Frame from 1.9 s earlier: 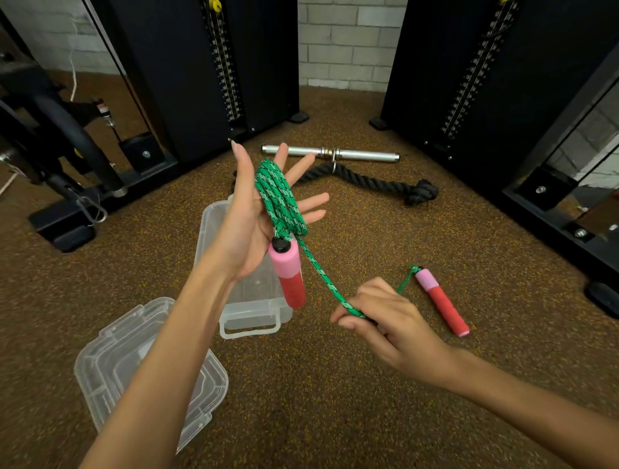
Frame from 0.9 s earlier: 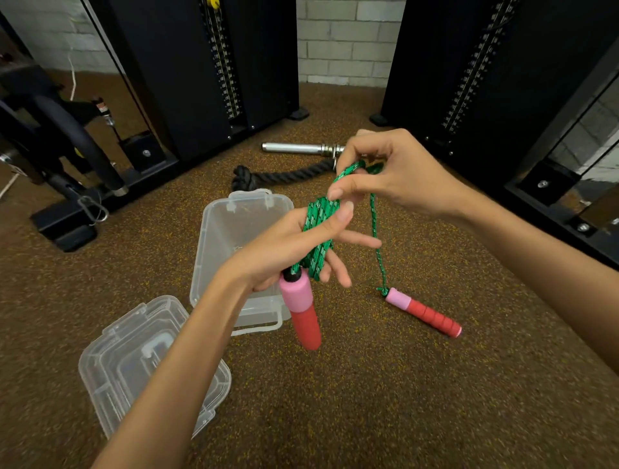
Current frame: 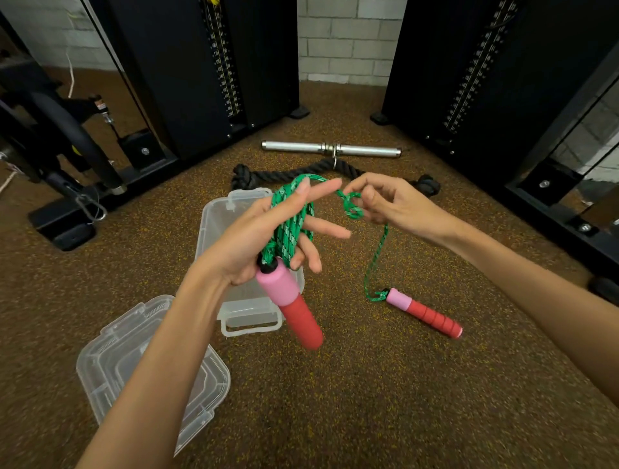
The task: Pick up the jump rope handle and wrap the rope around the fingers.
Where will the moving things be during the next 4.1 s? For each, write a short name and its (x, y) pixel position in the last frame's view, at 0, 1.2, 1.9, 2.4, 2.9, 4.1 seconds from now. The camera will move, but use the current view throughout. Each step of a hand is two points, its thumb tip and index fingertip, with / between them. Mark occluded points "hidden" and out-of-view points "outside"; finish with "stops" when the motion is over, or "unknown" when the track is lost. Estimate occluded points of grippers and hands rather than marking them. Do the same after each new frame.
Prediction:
green jump rope with pink and red handles: (288, 240) (299, 239) (302, 224) (289, 213) (297, 224) (316, 243)
left hand: (311, 187)/(347, 184) (323, 186)/(362, 179) (310, 165)/(317, 124) (286, 160)/(287, 126) (283, 167)/(300, 137) (349, 222)/(373, 194)
right hand: (357, 190)/(343, 202) (356, 204)/(374, 204) (333, 254)/(336, 255) (331, 299)/(334, 325) (346, 274)/(334, 298) (333, 178)/(342, 179)

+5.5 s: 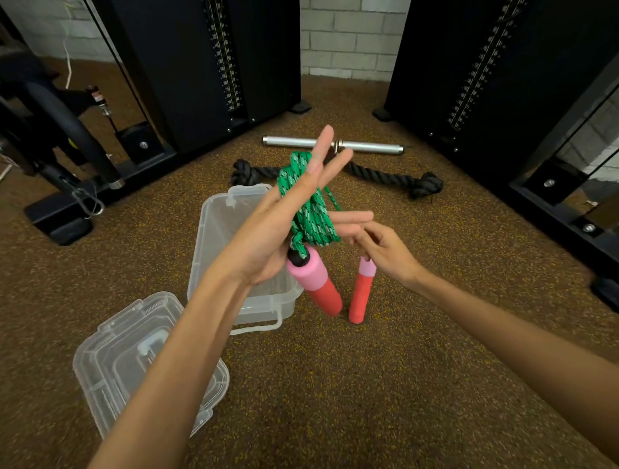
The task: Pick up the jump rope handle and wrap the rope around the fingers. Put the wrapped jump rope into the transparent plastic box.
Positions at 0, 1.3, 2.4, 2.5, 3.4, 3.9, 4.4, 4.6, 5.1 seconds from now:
green jump rope with pink and red handles: (311, 224) (321, 235) (338, 255) (337, 253) (323, 248) (310, 186) (237, 162) (247, 215) (254, 247)
left hand: (322, 161)/(336, 121) (328, 201)/(319, 146) (348, 208)/(314, 227) (343, 203)/(309, 223) (346, 217)/(344, 237) (303, 132)/(309, 158) (232, 117)/(243, 142) (241, 188)/(242, 201) (243, 229)/(236, 229)
right hand: (351, 227)/(351, 245) (359, 209)/(351, 218) (384, 174)/(314, 204) (378, 192)/(313, 198) (332, 183)/(326, 217) (318, 107)/(307, 141) (238, 106)/(226, 143) (245, 178)/(241, 196) (255, 218)/(255, 223)

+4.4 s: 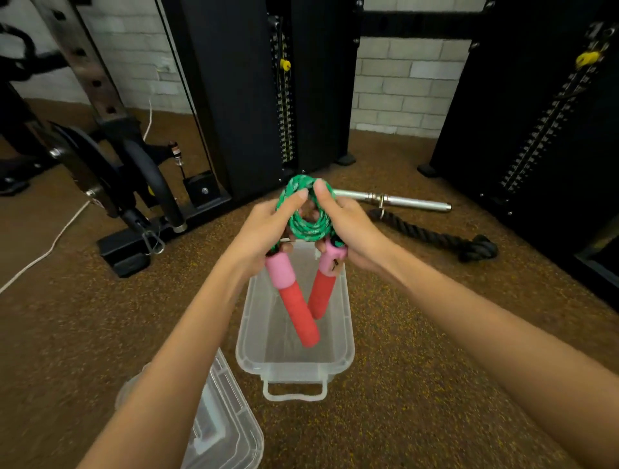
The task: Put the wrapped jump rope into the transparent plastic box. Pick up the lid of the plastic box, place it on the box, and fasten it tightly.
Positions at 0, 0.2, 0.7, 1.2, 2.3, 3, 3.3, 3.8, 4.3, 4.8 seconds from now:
green jump rope with pink and red handles: (309, 235) (302, 277) (301, 304) (300, 323) (302, 316) stops
clear plastic lid with handle: (205, 421) (205, 421) (205, 421) (205, 421) (179, 435) (119, 343) (144, 248) (301, 232) (308, 281) (297, 304)
left hand: (307, 192)/(312, 213) (297, 247)/(297, 260) (291, 283)/(283, 282) (284, 287)/(278, 262) outside (74, 358)/(55, 324) (114, 262)/(80, 216) (352, 274)/(320, 214) (265, 263)/(259, 248) (259, 279)/(247, 266)
right hand: (314, 183)/(296, 212) (303, 238)/(295, 253) (304, 273)/(302, 276) (293, 283)/(292, 259) (219, 447)/(231, 393) (163, 369)/(187, 328) (186, 262)/(202, 246) (336, 199)/(329, 194) (347, 251)/(352, 234) (332, 281)/(345, 264)

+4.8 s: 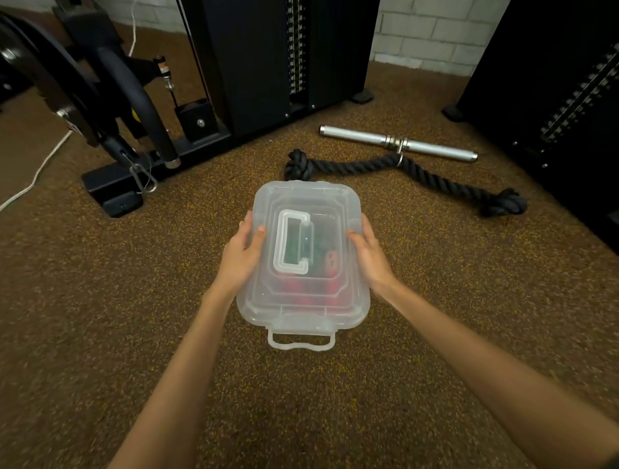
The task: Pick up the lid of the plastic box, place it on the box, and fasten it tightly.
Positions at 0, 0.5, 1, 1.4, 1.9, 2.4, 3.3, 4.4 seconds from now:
left hand: (264, 222)/(249, 207) (265, 221)/(251, 205) (266, 217)/(249, 193) (306, 195)/(296, 174) (302, 197)/(291, 177) (301, 197)/(293, 177) (298, 359)/(280, 300) (274, 326)/(278, 298)
right hand: (346, 228)/(360, 210) (349, 229)/(362, 208) (350, 220)/(364, 206) (315, 166)/(320, 162) (308, 185)/(316, 177) (310, 185)/(319, 182) (315, 289)/(308, 269) (320, 280)/(309, 262)

